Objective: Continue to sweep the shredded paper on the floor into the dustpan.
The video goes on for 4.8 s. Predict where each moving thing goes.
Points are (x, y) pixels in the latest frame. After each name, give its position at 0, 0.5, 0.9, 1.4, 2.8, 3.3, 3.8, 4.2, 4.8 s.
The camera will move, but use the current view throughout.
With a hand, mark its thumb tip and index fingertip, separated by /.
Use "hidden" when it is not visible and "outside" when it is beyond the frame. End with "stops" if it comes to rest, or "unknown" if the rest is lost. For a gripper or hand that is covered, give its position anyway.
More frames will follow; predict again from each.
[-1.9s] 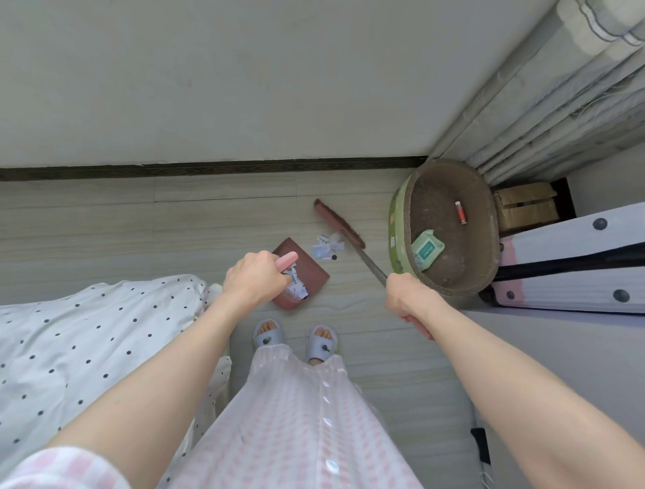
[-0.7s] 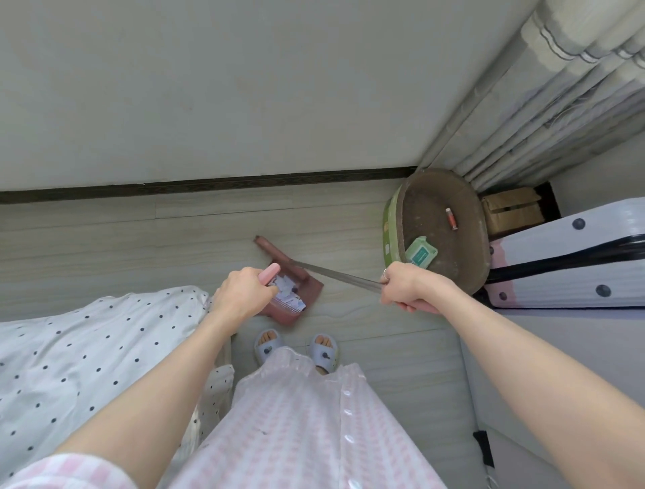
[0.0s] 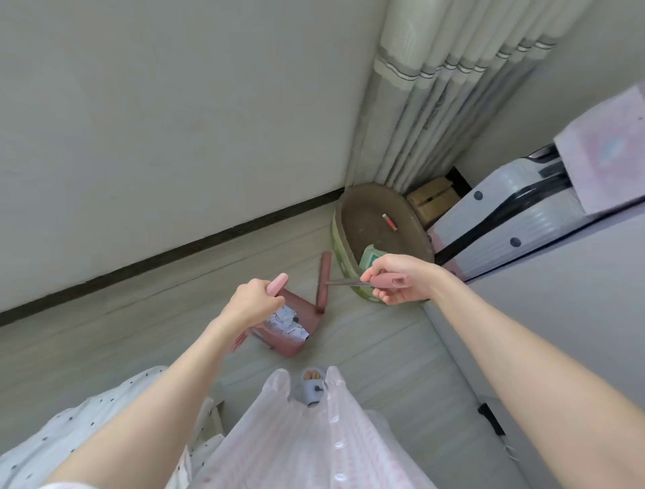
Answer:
pink broom with metal handle: (345, 282) (487, 397) outside outside hidden hidden hidden hidden hidden
pink long-handled dustpan: (286, 323) (368, 392) outside outside hidden hidden hidden hidden hidden
pile of shredded paper: (286, 323) (362, 384) outside outside hidden hidden hidden hidden hidden
left hand: (277, 300)/(279, 299) (405, 338)/(397, 338) outside outside unknown
right hand: (372, 276)/(364, 281) (537, 388)/(534, 376) outside unknown

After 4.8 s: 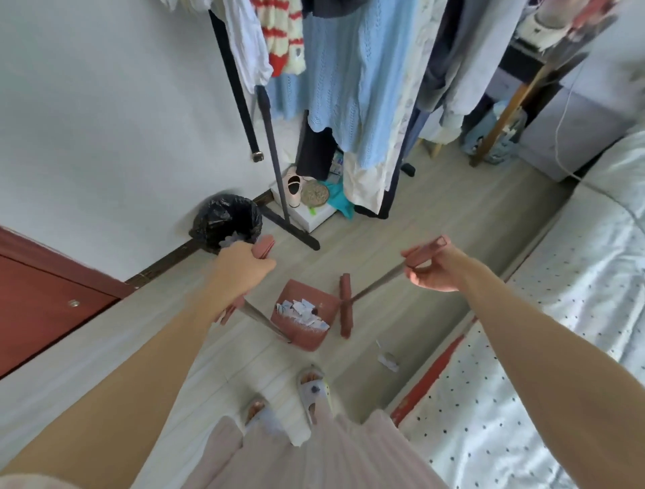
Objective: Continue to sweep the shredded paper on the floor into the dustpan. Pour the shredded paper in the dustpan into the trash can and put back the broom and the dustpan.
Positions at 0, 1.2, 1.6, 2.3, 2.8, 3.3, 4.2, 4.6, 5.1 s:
pink broom with metal handle: (378, 283) (385, 343) (362, 318) (330, 273) (307, 238) (267, 235) (229, 231) (225, 238) (216, 248)
pink long-handled dustpan: (302, 315) (329, 325) (326, 326) (268, 319) (216, 309) (189, 257) (171, 210) (168, 213) (156, 223)
pile of shredded paper: (301, 315) (323, 326) (320, 328) (267, 319) (214, 305) (188, 253) (169, 215) (166, 230) (232, 243)
small white paper scrap: (387, 360) (368, 350) hidden hidden hidden hidden hidden hidden hidden
left hand: (266, 262)/(253, 267) (320, 323)/(306, 321) (312, 321)/(301, 318) (245, 282)/(233, 288) (137, 243)/(122, 251) (24, 216)/outside (60, 292)/(39, 297) (77, 321)/(59, 324) (75, 319)/(52, 325)
right hand: (416, 255)/(406, 256) (385, 375)/(385, 375) (395, 339)/(393, 338) (350, 269)/(348, 267) (293, 177)/(297, 185) (255, 171)/(249, 176) (206, 166)/(206, 178) (200, 177)/(200, 188) (197, 181)/(192, 190)

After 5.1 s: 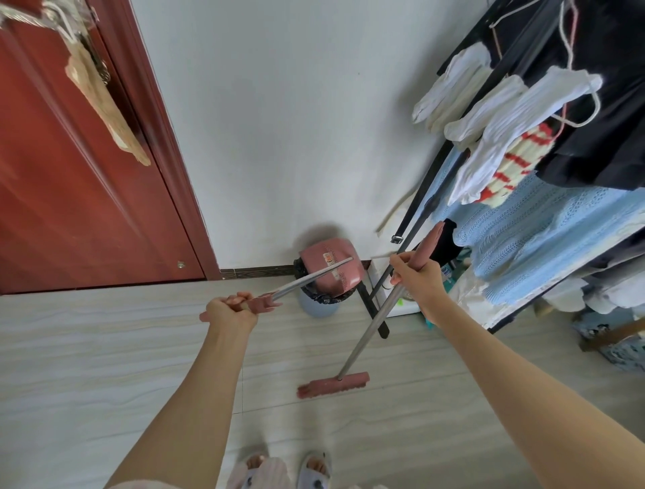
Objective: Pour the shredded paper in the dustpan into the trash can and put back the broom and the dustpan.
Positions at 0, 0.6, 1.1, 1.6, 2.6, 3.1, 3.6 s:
pink broom with metal handle: (379, 319) (407, 285) (421, 190) (353, 175) (345, 182) (280, 187) (253, 167)
pink long-handled dustpan: (332, 266) (368, 256) (298, 338) (249, 347) (282, 311) (251, 290) (244, 239)
left hand: (234, 304)/(226, 302) (253, 178)/(248, 176) (325, 89)/(338, 106) (334, 109)/(339, 147) (344, 189)/(351, 173) (245, 190)/(247, 193) (245, 216)/(247, 213)
right hand: (392, 258)/(391, 266) (413, 209)/(414, 221) outside/(482, 1) outside (346, 10)/(370, 33) (266, 119)/(277, 132) (251, 147)/(254, 146)

